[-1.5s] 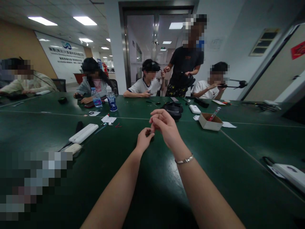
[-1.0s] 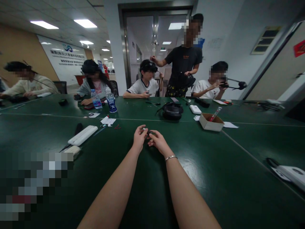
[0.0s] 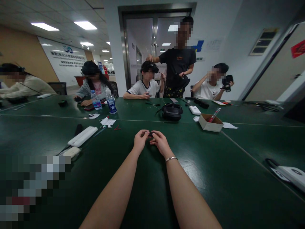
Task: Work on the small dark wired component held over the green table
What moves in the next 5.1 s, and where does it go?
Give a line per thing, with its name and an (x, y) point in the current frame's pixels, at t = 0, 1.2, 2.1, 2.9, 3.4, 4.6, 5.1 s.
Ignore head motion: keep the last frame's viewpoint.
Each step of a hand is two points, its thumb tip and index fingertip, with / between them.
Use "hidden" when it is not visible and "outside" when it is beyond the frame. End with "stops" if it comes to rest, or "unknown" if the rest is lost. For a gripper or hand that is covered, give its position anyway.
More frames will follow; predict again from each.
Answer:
left hand: (150, 132)/(149, 132) (149, 132)/(149, 132) (150, 132)/(149, 132) (148, 129)/(147, 137) (145, 128)/(146, 135) (149, 131)/(148, 129) (148, 131)/(149, 130)

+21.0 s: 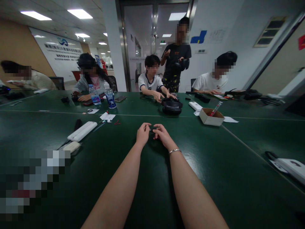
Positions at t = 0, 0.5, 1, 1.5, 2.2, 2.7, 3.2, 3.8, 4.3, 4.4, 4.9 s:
small dark component: (152, 128) (152, 129) (153, 129) (154, 130) (154, 129) (154, 129) (155, 130) (155, 130) (155, 130) (154, 131) (141, 137)
left hand: (148, 126)/(151, 125) (148, 126)/(151, 126) (151, 126)/(153, 128) (152, 125)/(152, 131) (151, 127)/(153, 127) (151, 127)/(153, 126) (151, 128)/(154, 127) (152, 129)/(154, 126) (152, 128)/(152, 125) (152, 129)/(152, 127) (146, 138)/(145, 136)
right hand: (153, 129)/(154, 127) (152, 130)/(153, 127) (154, 128)/(155, 128) (155, 127)/(156, 128) (155, 128)/(155, 128) (155, 128)/(156, 128) (155, 128)/(156, 128) (155, 128)/(156, 128) (152, 132)/(154, 127) (151, 134)/(152, 128) (151, 143)/(152, 133)

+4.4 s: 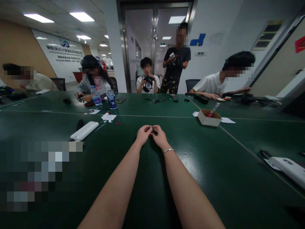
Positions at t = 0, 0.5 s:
small dark component: (153, 131) (141, 137)
left hand: (152, 129)/(152, 127) (146, 137)/(145, 135)
right hand: (151, 134)/(152, 127) (151, 142)/(152, 132)

